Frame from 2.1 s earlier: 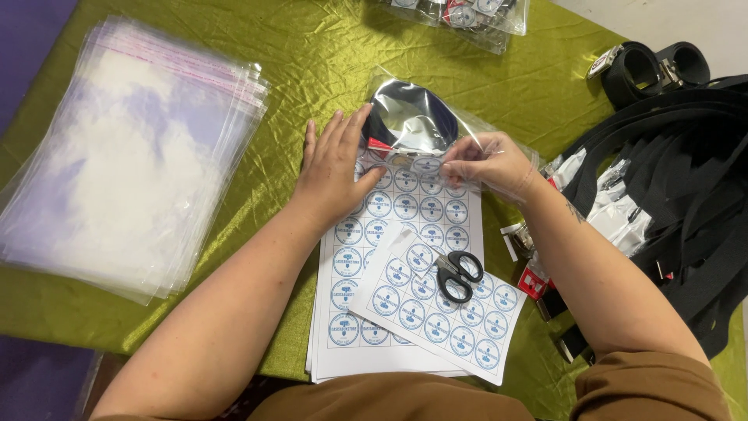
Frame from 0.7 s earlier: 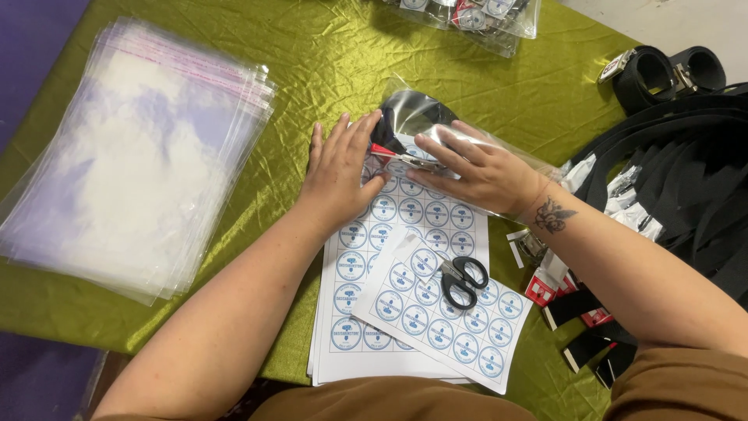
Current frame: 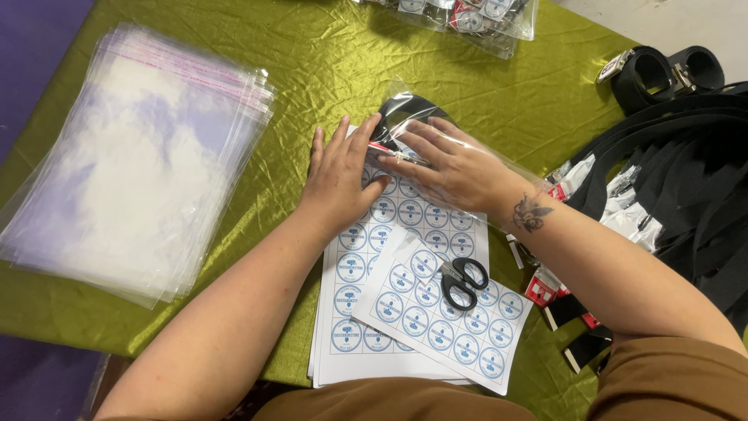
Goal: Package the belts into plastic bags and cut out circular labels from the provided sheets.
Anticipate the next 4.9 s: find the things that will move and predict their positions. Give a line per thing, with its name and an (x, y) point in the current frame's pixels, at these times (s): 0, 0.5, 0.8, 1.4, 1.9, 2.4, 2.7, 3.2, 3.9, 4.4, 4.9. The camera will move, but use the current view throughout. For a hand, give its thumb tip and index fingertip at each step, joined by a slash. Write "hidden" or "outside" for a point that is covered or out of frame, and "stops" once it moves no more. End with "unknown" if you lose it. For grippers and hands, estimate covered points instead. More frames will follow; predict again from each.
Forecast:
coiled black belt in clear plastic bag: (416, 131) (423, 135) (424, 134) (420, 133) (428, 139) (445, 137) (444, 143) (443, 126) (404, 157) (401, 158) (395, 161)
left hand: (386, 181)/(378, 116) (387, 180)/(381, 119) (388, 181)/(383, 119) (374, 172)/(382, 120) (370, 170)/(385, 123) (406, 187)/(392, 171) (412, 185)/(406, 152) (418, 179)/(406, 167) (350, 121)/(354, 124) (348, 121)/(352, 120) (335, 115)/(339, 120)
right hand: (415, 184)/(383, 161) (452, 194)/(421, 179) (439, 187)/(410, 177) (413, 183)/(385, 171) (468, 194)/(431, 186) (597, 179)/(613, 149) (514, 185)/(503, 192) (527, 109)/(524, 110) (486, 136)/(486, 127) (464, 148)/(461, 138) (473, 143)/(468, 138)

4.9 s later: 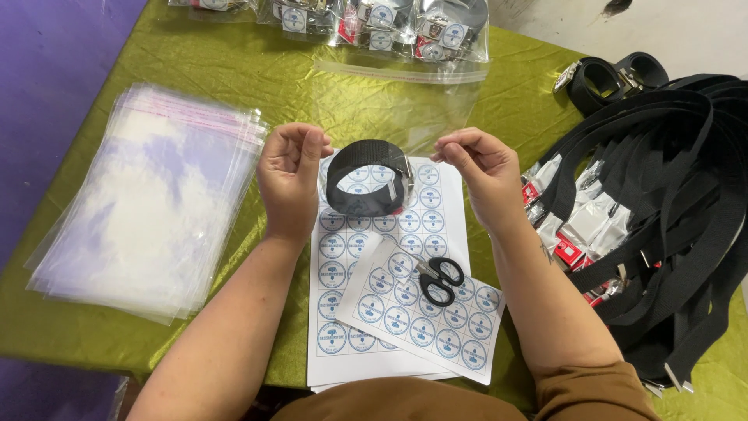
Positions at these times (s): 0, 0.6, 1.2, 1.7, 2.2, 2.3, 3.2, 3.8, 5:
coiled black belt in clear plastic bag: (374, 168) (370, 171) (370, 185) (383, 187) (389, 156) (381, 159) (365, 165) (380, 149) (570, 12)
left hand: (315, 131)/(320, 135) (315, 132)/(324, 126) (325, 134)/(331, 153) (366, 173)/(363, 154) (329, 146)/(355, 136) (318, 145)/(357, 138) (307, 138)/(338, 148) (339, 137)/(350, 155) (377, 179)/(375, 178)
right hand: (445, 146)/(440, 142) (444, 152)/(431, 134) (434, 165)/(436, 169) (402, 205)/(403, 159) (424, 155)/(422, 141) (416, 160)/(414, 145) (393, 187)/(396, 158) (417, 157)/(412, 153) (595, 20)/(598, 26)

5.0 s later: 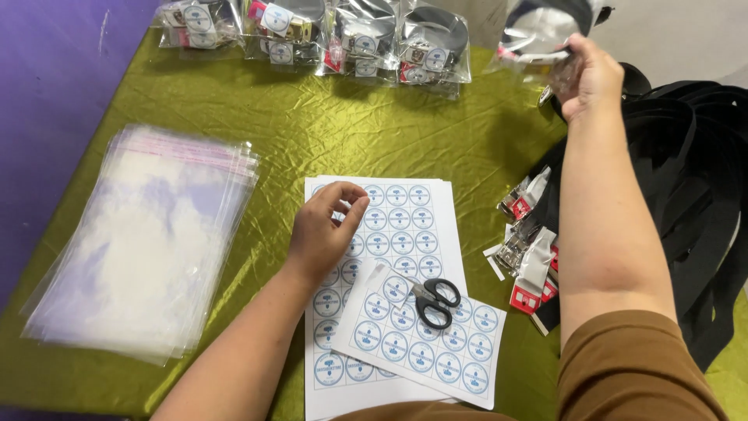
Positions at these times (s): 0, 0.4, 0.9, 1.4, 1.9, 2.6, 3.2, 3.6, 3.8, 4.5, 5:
coiled black belt in clear plastic bag: (543, 33) (504, 60) (496, 64) (488, 60) (495, 70) (491, 97) stops
black belt with silver buckle: hidden hidden hidden hidden hidden hidden (531, 211) (531, 203) (537, 171) (479, 174) (439, 179)
left hand: (366, 203)/(364, 202) (365, 201)/(366, 199) (367, 204)/(365, 202) (370, 207)/(368, 205) (370, 208)/(370, 207) (374, 214)/(375, 214) (370, 213)/(370, 209) (372, 214)/(372, 209) (382, 223)/(380, 210) (407, 260)/(411, 233) (276, 167)/(267, 145)
right hand: (569, 39)/(573, 44) (526, 61)/(527, 67) (517, 67)/(519, 75) (486, 62)/(498, 42) (501, 75)/(518, 49) (557, 210)/(544, 204) (514, 249)/(505, 237) (503, 232)/(504, 226) (501, 207)/(507, 205) (421, 246)/(415, 222) (485, 196)/(482, 193)

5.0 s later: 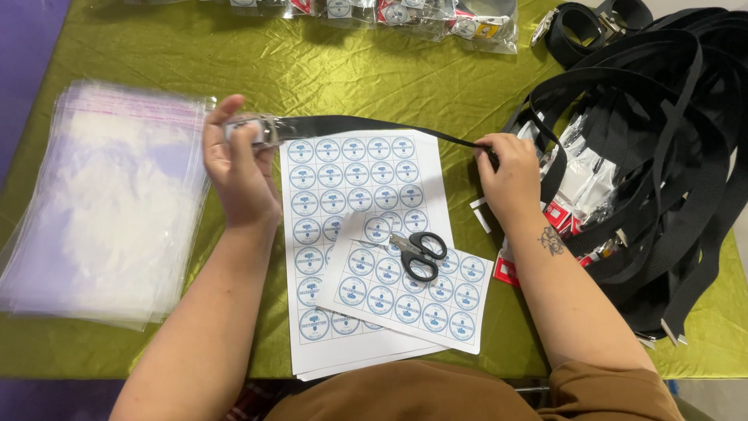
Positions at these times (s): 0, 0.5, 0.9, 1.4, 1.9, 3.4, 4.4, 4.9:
black belt with silver buckle: (432, 133) (453, 197) (417, 221) (359, 173) (474, 262) (462, 311) (464, 304) (470, 302)
left hand: (254, 126)/(242, 102) (374, 175)/(385, 157) (412, 241)/(405, 228) (287, 133)/(299, 141) (330, 153)/(299, 103) (395, 220)/(405, 154) (402, 216)/(397, 206) (391, 204)/(392, 187)
right hand: (481, 151)/(478, 148) (449, 182)/(433, 167) (417, 228)/(394, 205) (450, 163)/(452, 159) (458, 198)/(465, 200) (395, 227)/(396, 220) (410, 210)/(406, 211) (436, 176)/(419, 187)

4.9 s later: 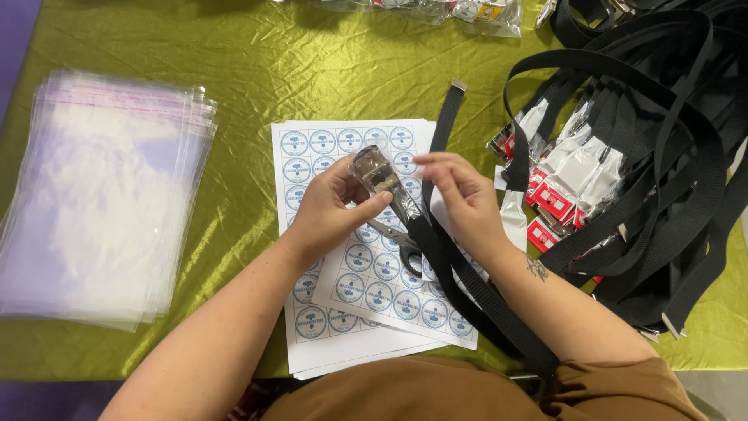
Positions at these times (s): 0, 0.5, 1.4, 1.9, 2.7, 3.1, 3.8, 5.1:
black belt with silver buckle: (470, 298) (467, 299) (434, 264) (490, 267) (474, 232) (473, 197) (500, 210) (416, 158)
left hand: (388, 197)/(389, 179) (396, 210)/(398, 184) (339, 172)/(346, 147) (395, 234)/(389, 205) (381, 196)/(380, 199) (387, 193)/(389, 193) (377, 197)/(376, 203) (371, 192)/(379, 162)
right hand: (434, 167)/(417, 179) (402, 203)/(401, 211) (415, 215)/(383, 215) (495, 139)/(493, 96) (622, 94)/(601, 87) (436, 210)/(423, 190) (525, 79)/(531, 55) (402, 182)/(396, 184)

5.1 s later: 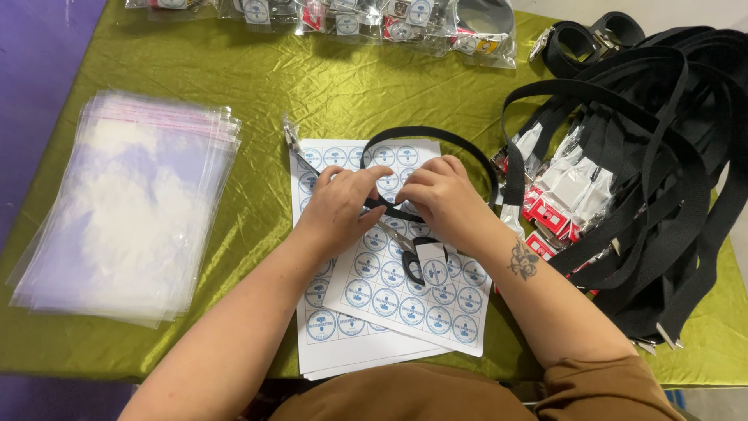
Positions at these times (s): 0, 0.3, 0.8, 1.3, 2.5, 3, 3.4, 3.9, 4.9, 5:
black belt with silver buckle: (421, 175) (414, 174) (397, 158) (399, 160) (394, 163) (401, 168) (395, 168) (393, 163) (394, 167) (394, 171)
left hand: (379, 206)/(387, 178) (372, 206)/(374, 195) (374, 206)/(376, 195) (368, 200)/(370, 184) (370, 207)/(375, 187) (369, 205)/(377, 189) (376, 215)/(378, 203) (361, 199)/(365, 184) (352, 197)/(362, 179) (348, 190)/(358, 176)
right hand: (408, 198)/(402, 200) (456, 174)/(456, 154) (416, 175)/(409, 161) (410, 212)/(400, 205) (420, 206)/(411, 205) (401, 215)/(394, 201) (407, 214)/(400, 211) (419, 174)/(416, 152) (388, 212)/(381, 201) (396, 214)/(390, 207)

